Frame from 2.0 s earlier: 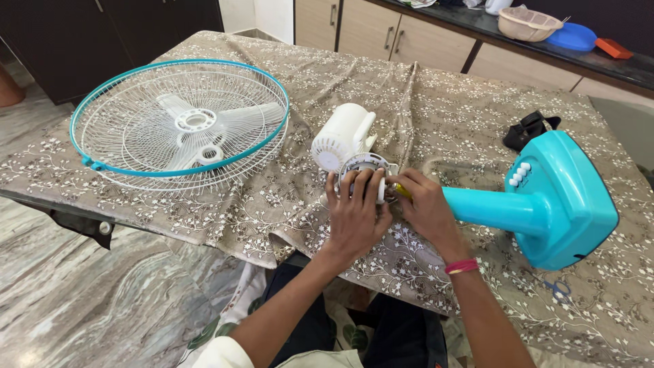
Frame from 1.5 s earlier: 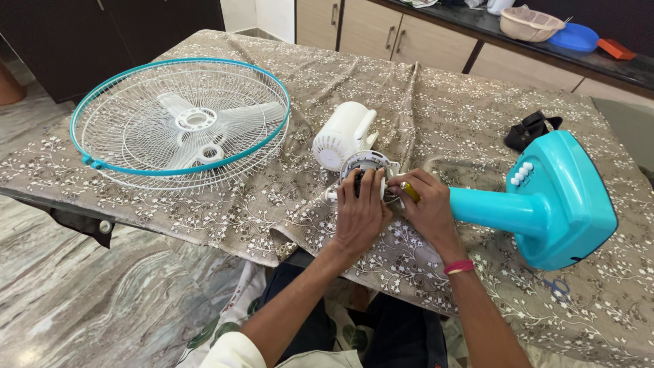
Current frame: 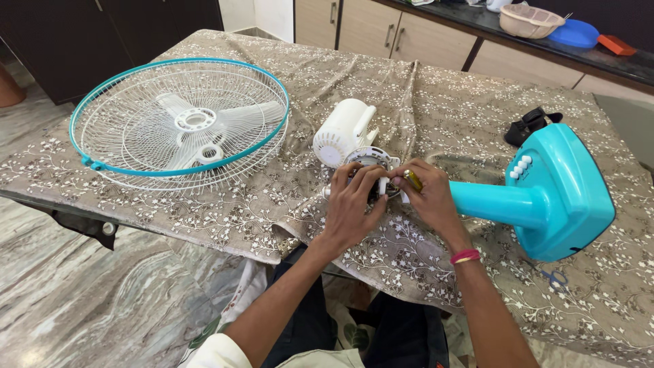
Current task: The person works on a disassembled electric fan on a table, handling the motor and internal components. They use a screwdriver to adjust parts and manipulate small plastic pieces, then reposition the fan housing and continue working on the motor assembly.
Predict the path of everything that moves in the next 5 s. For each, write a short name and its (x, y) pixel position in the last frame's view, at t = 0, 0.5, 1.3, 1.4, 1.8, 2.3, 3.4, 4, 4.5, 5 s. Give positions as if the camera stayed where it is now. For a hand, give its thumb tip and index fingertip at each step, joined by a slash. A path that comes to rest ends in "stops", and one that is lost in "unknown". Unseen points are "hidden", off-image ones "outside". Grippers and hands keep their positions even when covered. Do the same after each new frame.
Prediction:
yellow screwdriver: (414, 181) (416, 181) (414, 188) (414, 190) (410, 200) (409, 208) (415, 219) stops
fan motor assembly on teal stand: (368, 172) (367, 172) (367, 173) (367, 175) (366, 185) stops
left hand: (385, 197)/(382, 173) (396, 184)/(384, 177) (394, 201)/(380, 184) (394, 205)/(379, 187) (396, 234)/(385, 198) (393, 239)/(382, 199) (388, 224)/(385, 221) (389, 235)/(387, 212) (391, 230)/(385, 215) (389, 222)/(386, 214)
right hand: (393, 180)/(390, 173) (394, 181)/(390, 174) (392, 192)/(389, 187) (392, 195)/(389, 190) (390, 206)/(390, 198) (394, 216)/(390, 209) (397, 208)/(413, 229) (397, 210)/(402, 213) stops

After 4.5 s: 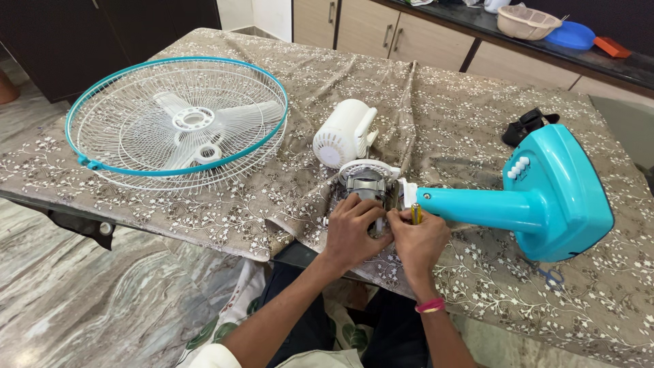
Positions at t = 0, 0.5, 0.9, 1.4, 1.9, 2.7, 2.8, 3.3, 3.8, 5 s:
yellow screwdriver: (416, 215) (415, 217) (417, 224) (423, 229) (416, 229) (416, 228) (415, 228) (415, 228) (416, 228) (405, 228)
right hand: (391, 210)/(398, 212) (396, 211)/(394, 213) (399, 221)/(394, 212) (395, 230)/(397, 221) (389, 231)/(391, 223) (389, 230)/(391, 224) (388, 231)/(390, 224) (389, 231)/(390, 225) (389, 231)/(391, 223) (387, 220)/(390, 236)

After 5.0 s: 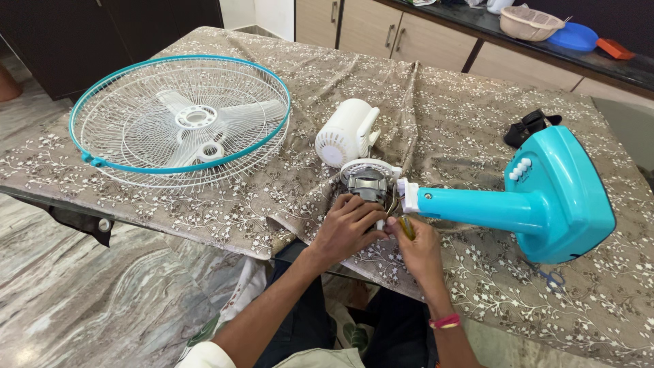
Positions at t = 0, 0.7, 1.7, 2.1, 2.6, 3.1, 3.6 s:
yellow screwdriver: (407, 228) (414, 226) (412, 215) (428, 221) (449, 228) (436, 228) (434, 227)
right hand: (390, 219)/(392, 235) (394, 223)/(394, 222) (391, 209)/(398, 211) (423, 206)/(410, 218) (474, 224)/(458, 223) (459, 224)/(444, 224) (456, 223)/(441, 224)

